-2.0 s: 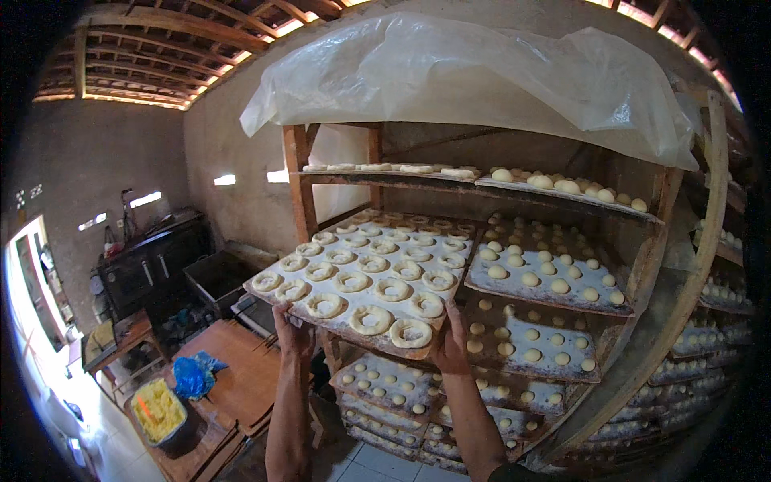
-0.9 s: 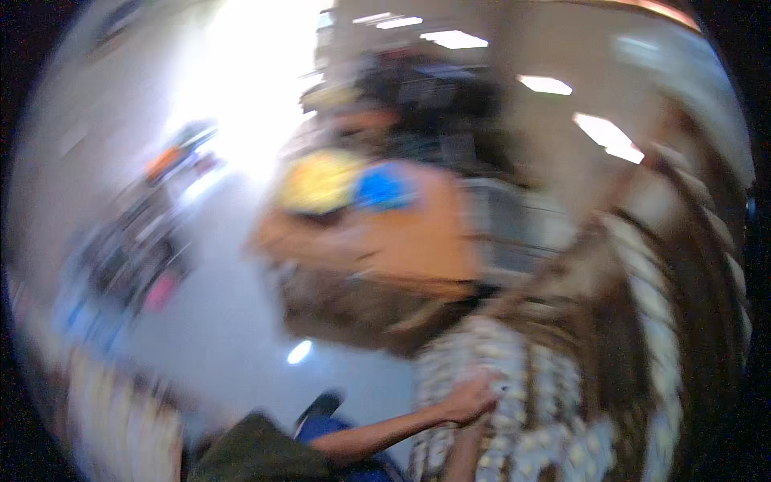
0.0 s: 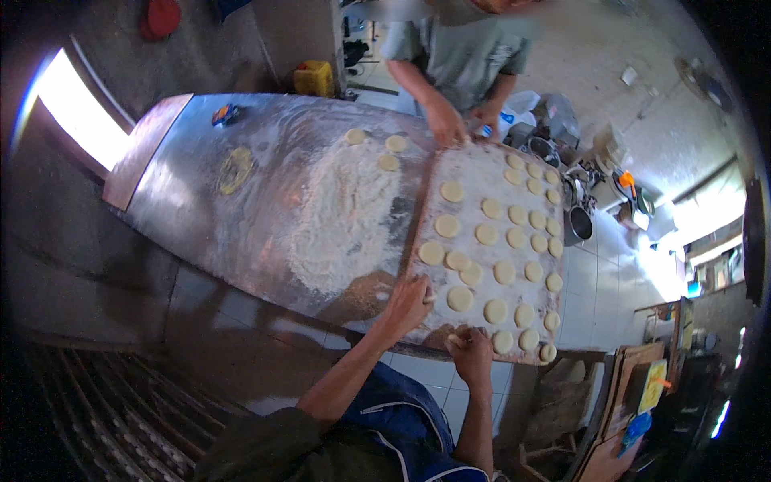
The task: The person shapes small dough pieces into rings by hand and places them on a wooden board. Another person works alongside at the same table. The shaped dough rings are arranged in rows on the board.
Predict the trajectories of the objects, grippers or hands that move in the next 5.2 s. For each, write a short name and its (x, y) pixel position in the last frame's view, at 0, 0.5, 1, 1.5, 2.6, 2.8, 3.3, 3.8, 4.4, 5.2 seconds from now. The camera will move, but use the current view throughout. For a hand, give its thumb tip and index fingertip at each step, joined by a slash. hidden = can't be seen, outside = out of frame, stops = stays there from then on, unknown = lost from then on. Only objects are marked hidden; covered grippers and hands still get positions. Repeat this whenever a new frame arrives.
dough piece: (426, 293) (320, 253) (319, 221) stops
dough piece: (458, 341) (366, 258) (368, 274) (426, 302) (423, 341) (419, 340) (418, 326) (410, 323) stops
dough piece: (459, 299) (459, 299) (459, 299) (459, 299) (459, 299) (459, 299) (459, 296) (425, 302) (354, 248) (406, 287)
dough piece: (431, 252) (431, 252) (431, 252) (431, 252) (431, 252) (431, 252) (431, 252) (425, 250) (379, 252) (321, 254)
left hand: (424, 297)/(421, 284) (337, 270)/(328, 255) (374, 274)/(375, 268) (403, 291)/(404, 280) (405, 317)/(405, 311) (400, 318)/(395, 302) (406, 313)/(403, 301) (422, 254)/(420, 237) (346, 247)/(348, 240) (402, 266)/(400, 266)
right hand: (447, 341)/(456, 332) (378, 259)/(387, 251) (381, 286)/(388, 258) (443, 279)/(421, 290) (427, 337)/(419, 335) (421, 338)/(421, 329) (452, 308)/(469, 293) (422, 303)/(428, 294) (360, 257)/(371, 249) (409, 270)/(411, 279)

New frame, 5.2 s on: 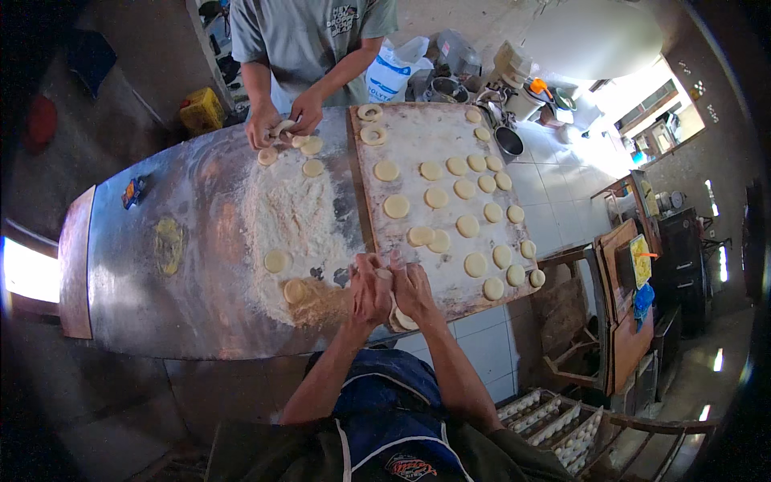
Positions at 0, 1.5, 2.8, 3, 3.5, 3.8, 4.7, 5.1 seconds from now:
dough piece: (390, 283) (405, 277) stops
dough piece: (438, 241) (441, 239) (322, 257) (328, 264) (353, 275) (401, 276) (450, 300) (448, 294)
left hand: (376, 265)/(374, 265) (391, 267)/(384, 257) (322, 260)/(320, 251) (334, 266)/(335, 257) (351, 284)/(351, 261) (387, 260)/(390, 263) (433, 283)/(426, 272) (438, 288)/(434, 277)
right hand: (385, 266)/(388, 270) (432, 270)/(445, 243) (334, 258)/(343, 245) (342, 266)/(351, 242) (380, 255)/(368, 261) (413, 253)/(403, 265) (453, 303)/(454, 289) (482, 299)/(493, 284)

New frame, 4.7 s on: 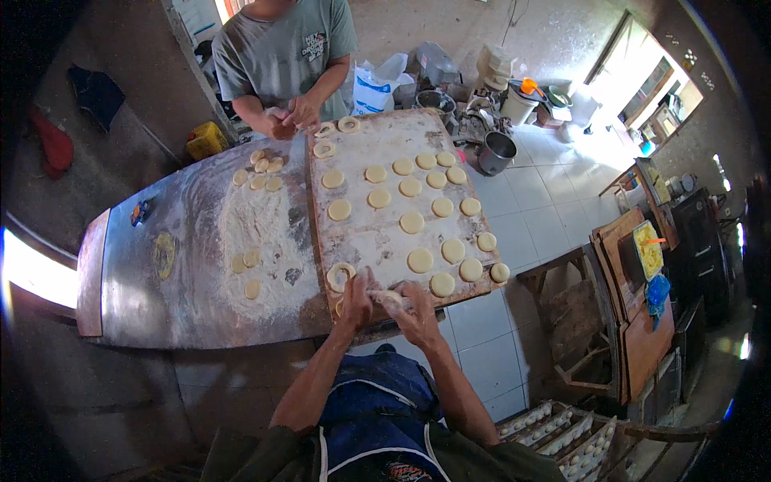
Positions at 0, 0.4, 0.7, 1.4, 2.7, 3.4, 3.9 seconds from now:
dough piece: (442, 284) (443, 283) (438, 288) (281, 263) (325, 272) (375, 273) (381, 261)
dough piece: (419, 260) (419, 260) (420, 256) (240, 273) (246, 272) stops
left hand: (377, 283)/(372, 272) (386, 289)/(383, 278) (418, 260)/(417, 245) (247, 275)/(236, 267) (306, 257)/(322, 259) (361, 261)/(364, 257) (375, 253)/(368, 237)
right hand: (391, 300)/(396, 287) (434, 299)/(446, 283) (439, 292)/(447, 283) (286, 258)/(288, 254) (328, 259)/(333, 258) (376, 270)/(375, 270) (437, 280)/(452, 258)

